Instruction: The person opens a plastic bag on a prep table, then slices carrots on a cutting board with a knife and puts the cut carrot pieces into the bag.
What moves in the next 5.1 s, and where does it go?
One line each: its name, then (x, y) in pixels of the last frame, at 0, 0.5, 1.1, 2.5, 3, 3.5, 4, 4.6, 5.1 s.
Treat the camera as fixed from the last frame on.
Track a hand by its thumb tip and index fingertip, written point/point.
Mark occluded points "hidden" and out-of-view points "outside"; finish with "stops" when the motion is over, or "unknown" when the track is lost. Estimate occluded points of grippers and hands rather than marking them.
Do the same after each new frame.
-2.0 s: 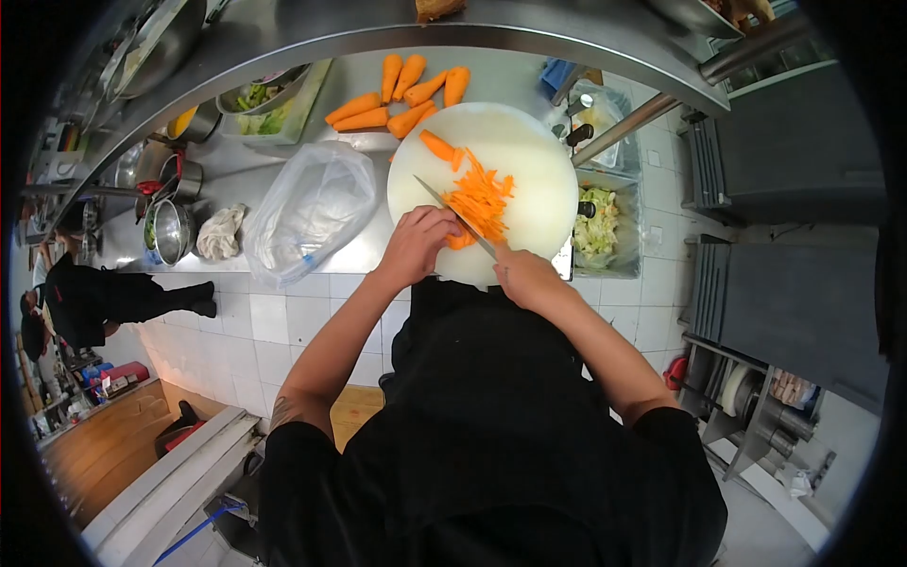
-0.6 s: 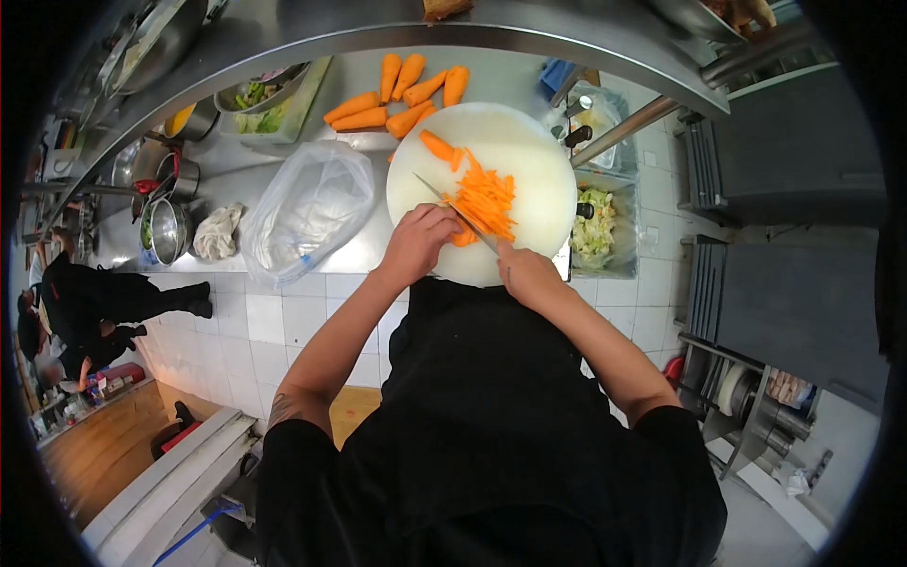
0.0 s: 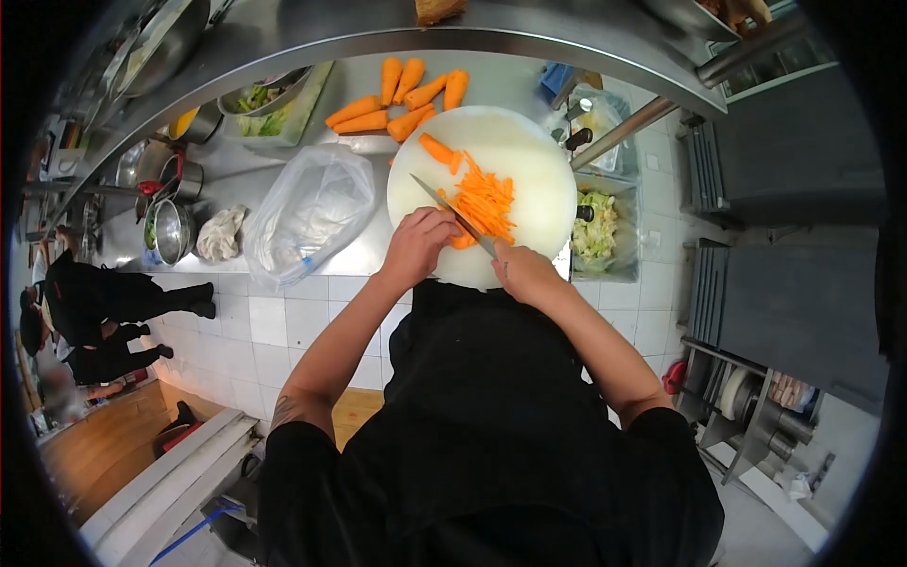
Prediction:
chef's knife with red handle: (469, 228) (468, 230) (466, 232) (463, 235) (459, 235) (454, 233) (454, 239) stops
left hand: (447, 241)/(457, 231) (447, 241)/(456, 232) (446, 243)/(452, 234) (440, 241)/(442, 233) (437, 241)/(439, 235) (434, 243)/(434, 238) stops
right hand: (497, 263)/(503, 257) (495, 266)/(503, 261) (492, 268)/(501, 261) (492, 268)/(498, 262) (486, 265)/(493, 258) (481, 267)/(490, 257) stops

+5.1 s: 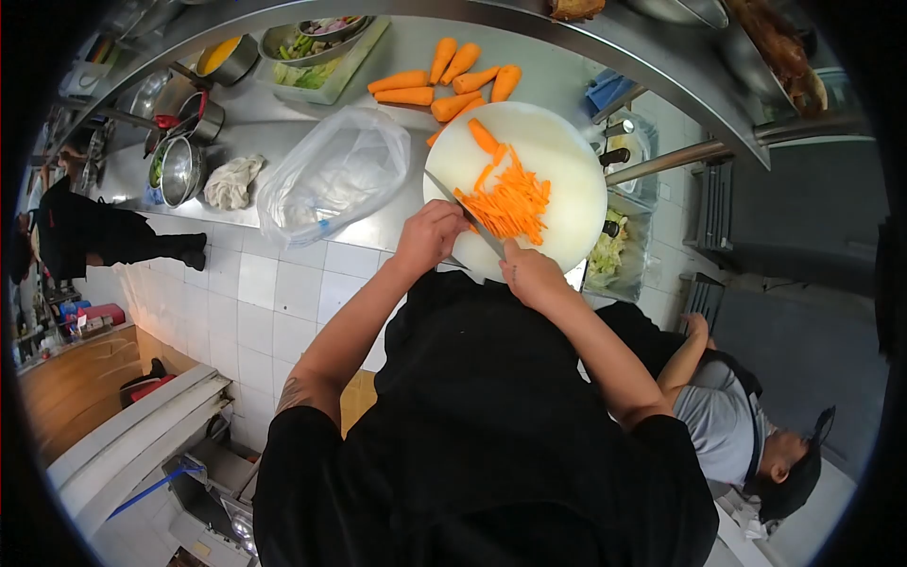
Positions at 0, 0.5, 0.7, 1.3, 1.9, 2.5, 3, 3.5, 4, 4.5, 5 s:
chef's knife with red handle: (480, 230) (480, 232) (480, 232) (479, 236) (513, 221) (569, 257) (642, 275) (629, 266) (628, 263) (610, 252) (603, 238)
large bunch of carrot strips: (513, 198) (513, 198) (513, 198) (513, 198) (513, 198) (510, 194) (517, 201) (516, 199) (432, 149) (337, 171) (337, 171)
left hand: (460, 227)/(462, 225) (456, 231)/(463, 226) (458, 228)/(461, 225) (456, 229)/(457, 227) (465, 234)/(472, 225) (526, 250)/(545, 222) (536, 240)/(540, 183) (536, 213)/(540, 197) (443, 123)/(443, 121) (329, 140)/(320, 135) (473, 177)/(480, 169)
right hand: (504, 264)/(514, 257) (502, 267)/(512, 260) (500, 260)/(509, 254) (497, 265)/(507, 256) (532, 267)/(540, 252) (587, 294)/(587, 269) (656, 333)/(662, 311) (635, 318)/(641, 299) (632, 314)/(638, 295) (616, 304)/(620, 286) (610, 270)/(614, 246)

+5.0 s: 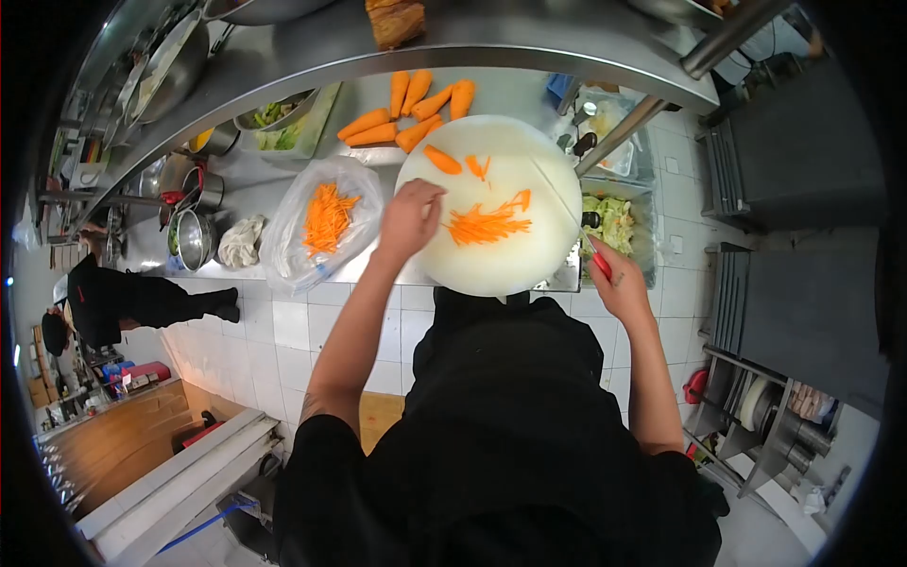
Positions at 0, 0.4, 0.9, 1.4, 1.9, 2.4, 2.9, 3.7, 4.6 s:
chef's knife with red handle: (580, 231) (589, 221) (541, 251) (516, 287) (478, 295) (344, 275) (528, 276) (563, 220) (508, 269)
small bunch of carrot strips: (488, 223) (488, 223) (488, 223) (506, 232) (513, 241) (336, 208) (331, 206) hidden hidden
carrot chunk: (442, 160) (442, 160) (442, 160) (442, 160) (442, 160) (442, 160) (442, 160) (442, 160) (463, 245)
left hand: (435, 201)/(439, 191) (493, 169)/(498, 155) (450, 221)/(454, 189) (516, 226)/(517, 194) (521, 226)/(523, 207) (325, 190)/(328, 189) (336, 225)/(315, 207) (432, 171)/(449, 149) (456, 252)/(459, 249)
right hand: (593, 263)/(593, 237) (604, 257)/(601, 232) (556, 301)/(557, 272) (506, 310)/(505, 317) (464, 301)/(467, 309) (345, 292)/(356, 300) (531, 308)/(532, 315) (575, 255)/(585, 255) (531, 296)/(534, 287)

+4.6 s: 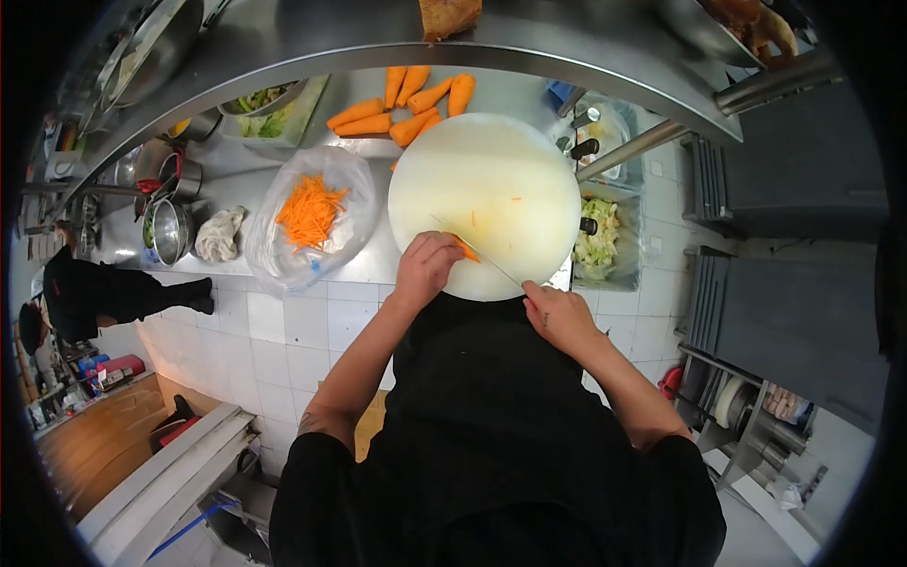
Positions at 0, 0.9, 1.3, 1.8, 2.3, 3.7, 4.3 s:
chef's knife with red handle: (506, 274) (517, 287) (519, 290) (495, 271) (513, 285) (496, 273) (509, 281)
right hand: (528, 302)/(532, 293) (545, 322)/(554, 321) (549, 327)/(558, 326) (521, 303)/(528, 298) (546, 321)/(555, 318) (521, 303)/(530, 298) (540, 316)/(549, 312)

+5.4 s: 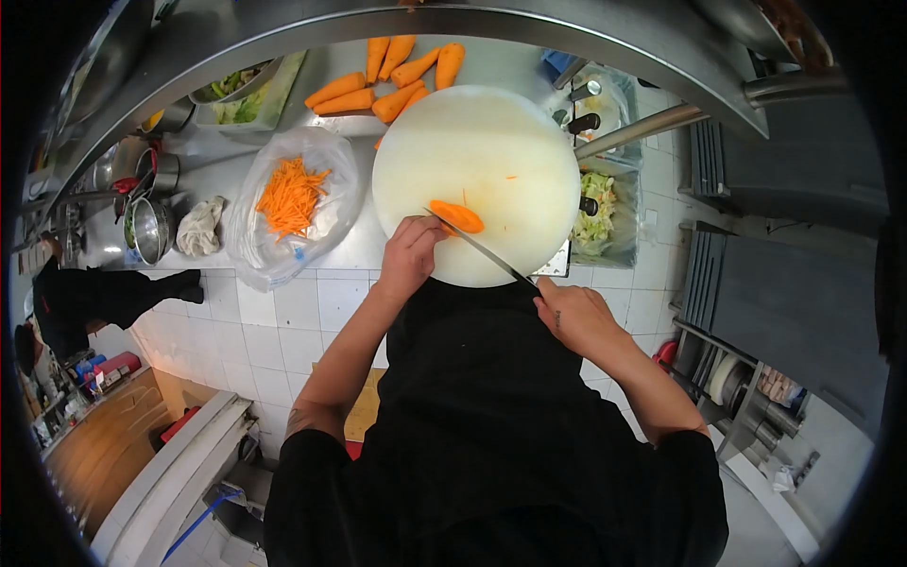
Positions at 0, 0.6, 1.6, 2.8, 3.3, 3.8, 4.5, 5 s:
chef's knife with red handle: (507, 266) (517, 272) (492, 258) (494, 259) (510, 270) (492, 262) (524, 274) (544, 180)
left hand: (431, 238)/(441, 234) (427, 240)/(443, 235) (426, 241)/(442, 234) (426, 239)/(440, 234) (426, 239)/(441, 235) (426, 228)/(434, 214) (570, 181)/(579, 121) (433, 241)/(437, 222)
right hand: (540, 301)/(548, 295) (550, 307)/(560, 303) (522, 289)/(528, 281) (523, 290)/(531, 283) (541, 303)/(551, 296) (518, 289)/(525, 281) (528, 292)/(527, 271) (565, 233)/(567, 203)

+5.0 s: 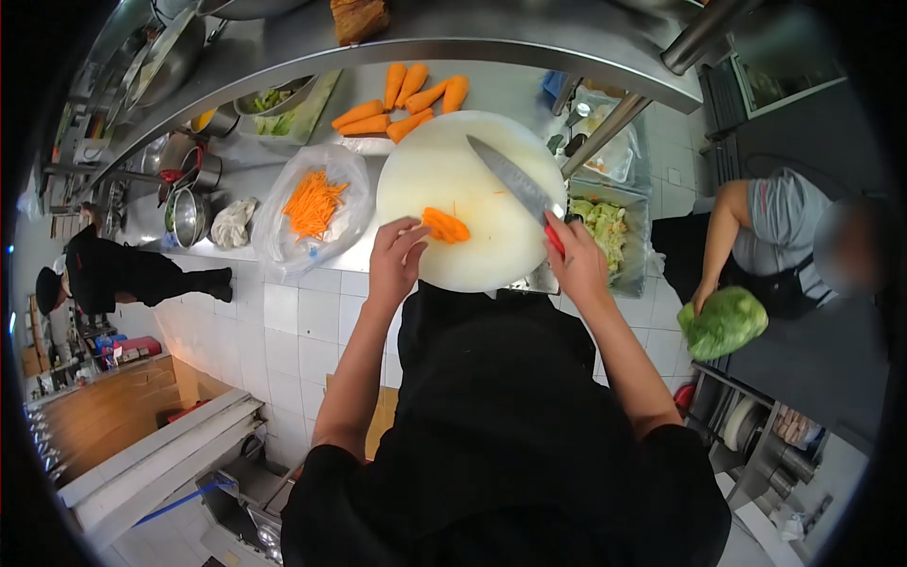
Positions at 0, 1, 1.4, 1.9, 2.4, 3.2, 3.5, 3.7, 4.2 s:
chef's knife with red handle: (527, 193) (515, 190) (515, 190) (515, 190) (513, 189) (530, 240) (525, 263) stops
carrot chunk: (445, 225) (443, 227) (443, 226) (441, 221) (450, 223) (450, 226) (463, 244) stops
flat carrot slice: hidden hidden hidden (429, 238) (408, 169) stops
left hand: (423, 245)/(426, 226) (417, 240)/(423, 205) (423, 240)/(432, 219) (425, 245)/(433, 232) (407, 168)/(408, 155) (436, 237)/(450, 214) (450, 253)/(467, 237) (466, 262)/(471, 236) (469, 260)/(475, 238)
right hand: (547, 244)/(549, 214) (471, 250)/(472, 233) (451, 246)/(454, 239) (441, 242)/(448, 238) (530, 238)/(536, 225) (546, 274)/(550, 256) (546, 300)/(550, 289) (543, 302)/(550, 297) (540, 304)/(550, 305)

